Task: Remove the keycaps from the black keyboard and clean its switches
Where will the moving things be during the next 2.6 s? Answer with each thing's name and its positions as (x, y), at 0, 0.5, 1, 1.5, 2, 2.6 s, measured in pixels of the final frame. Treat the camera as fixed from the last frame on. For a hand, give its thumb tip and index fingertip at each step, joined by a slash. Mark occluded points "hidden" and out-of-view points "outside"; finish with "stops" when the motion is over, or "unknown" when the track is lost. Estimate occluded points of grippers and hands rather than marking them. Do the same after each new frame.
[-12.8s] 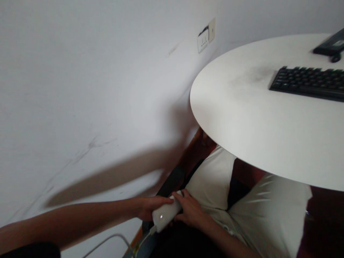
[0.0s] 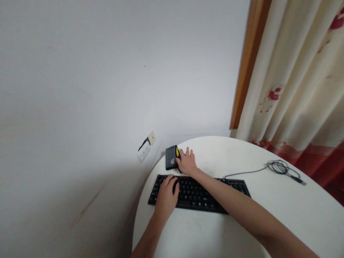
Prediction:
black keyboard: (198, 194) (201, 194) (185, 189) (187, 190) stops
left hand: (176, 183)/(177, 178) (164, 181)/(160, 174) (163, 179)/(159, 174) outside/(256, 227) (247, 249)/(254, 237) (155, 177)/(151, 174)
right hand: (179, 159)/(182, 151) (237, 192)/(239, 180) (222, 189)/(225, 176) (252, 193)/(245, 180) (250, 195)/(243, 184) (240, 198)/(236, 184)

